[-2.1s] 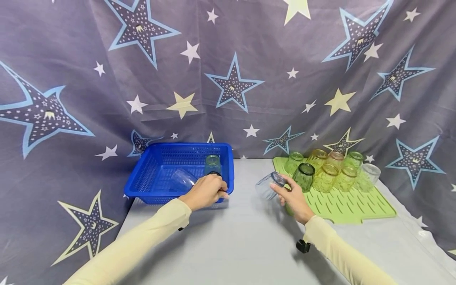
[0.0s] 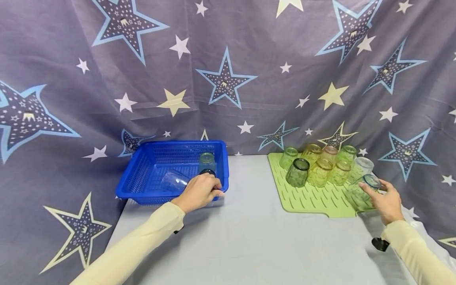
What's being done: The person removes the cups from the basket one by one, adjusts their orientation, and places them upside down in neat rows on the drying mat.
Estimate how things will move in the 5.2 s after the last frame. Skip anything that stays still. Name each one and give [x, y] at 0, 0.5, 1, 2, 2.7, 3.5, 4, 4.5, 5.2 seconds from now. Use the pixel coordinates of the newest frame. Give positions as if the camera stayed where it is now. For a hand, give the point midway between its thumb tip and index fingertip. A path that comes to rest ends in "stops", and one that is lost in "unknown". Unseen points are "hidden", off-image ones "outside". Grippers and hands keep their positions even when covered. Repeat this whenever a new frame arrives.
small pale blue-gray glass: [363, 192] [371, 193] [374, 193] [371, 191] [375, 193] stops
left hand: [217, 191] [217, 191] [217, 190] [217, 191] [217, 190] [207, 188] [197, 183] [182, 173] [163, 177]
right hand: [363, 181] [371, 182] [374, 183] [365, 176] [326, 174] [272, 186] [242, 191] [219, 191] [219, 189]

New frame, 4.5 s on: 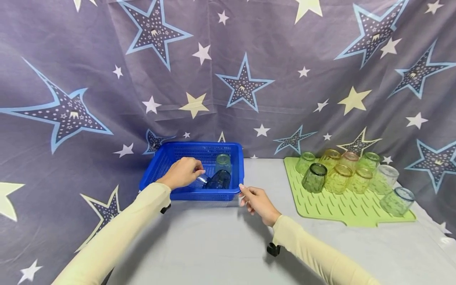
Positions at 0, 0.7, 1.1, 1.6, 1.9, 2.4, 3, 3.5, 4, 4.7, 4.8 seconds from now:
large clear blue glass: [199, 181] [195, 178] [196, 178] [200, 179] [201, 179] [200, 179] [203, 169] [209, 168] [228, 175] [245, 173] [247, 173]
left hand: [199, 172] [181, 175] [180, 178] [187, 177] [187, 175] [188, 172] [186, 165] [194, 167] [208, 172] [226, 184] [228, 189]
right hand: [234, 191] [234, 189] [234, 189] [234, 190] [235, 190] [235, 190] [234, 190] [238, 191] [234, 179] [244, 173] [247, 173]

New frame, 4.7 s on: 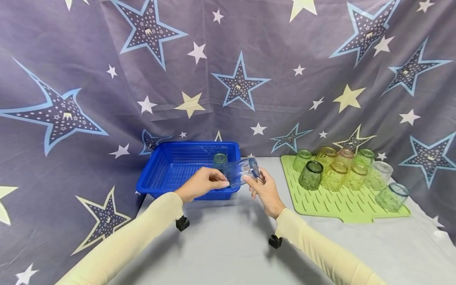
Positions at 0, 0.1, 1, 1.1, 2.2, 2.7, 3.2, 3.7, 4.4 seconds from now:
large clear blue glass: [242, 172] [244, 172] [272, 181] [276, 182] [323, 196] [339, 196] [357, 196] [365, 197] [366, 197]
left hand: [223, 183] [225, 188] [229, 190] stops
right hand: [241, 172] [244, 171] [272, 178] [275, 179] [324, 195] [339, 193] [359, 193] [367, 193] [367, 194]

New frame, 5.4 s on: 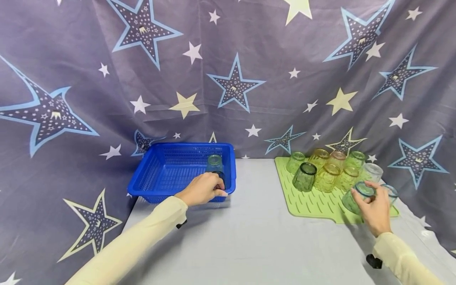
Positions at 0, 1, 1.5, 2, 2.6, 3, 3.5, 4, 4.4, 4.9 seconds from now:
dark smoky gray glass: [219, 178] [219, 178] [219, 178] [219, 178] [219, 178] [217, 181] [214, 179] [210, 177] [209, 169] [219, 165]
left hand: [221, 192] [195, 180] [191, 177] [191, 178] [196, 184] [201, 188] [195, 177] [190, 171] [190, 171] [201, 169]
right hand: [351, 185] [287, 190] [252, 193] [226, 191] [225, 190] [225, 190] [225, 190] [225, 190] [226, 190] [230, 181]

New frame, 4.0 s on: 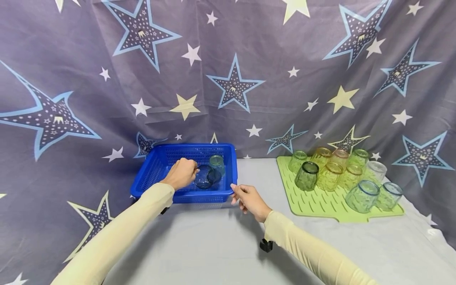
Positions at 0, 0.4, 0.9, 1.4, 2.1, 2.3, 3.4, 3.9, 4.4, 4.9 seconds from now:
dark smoky gray glass: [208, 177] [208, 169] [219, 165] [228, 168] [241, 168] [245, 170] [271, 184] [292, 190] [307, 198] [319, 199]
left hand: [191, 171] [191, 172] [201, 170] [211, 175] [222, 189] [224, 193] stops
right hand: [226, 190] [226, 190] [231, 181] [229, 172] [242, 169] [244, 170] [271, 180] [292, 186] [307, 192] [319, 193]

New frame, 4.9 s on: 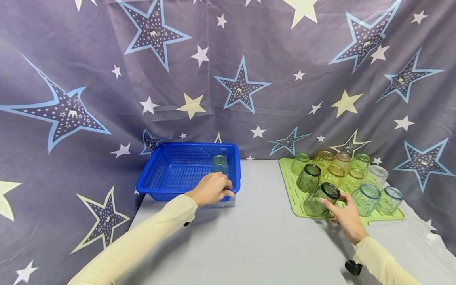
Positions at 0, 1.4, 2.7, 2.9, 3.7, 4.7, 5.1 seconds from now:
dark smoky gray glass: [321, 200] [339, 199] stops
left hand: [228, 192] [228, 192] [227, 192] [225, 190] [212, 182] [204, 173] [204, 160]
right hand: [322, 195] [339, 195] [315, 205] [307, 202] [259, 196] [228, 190] [229, 190]

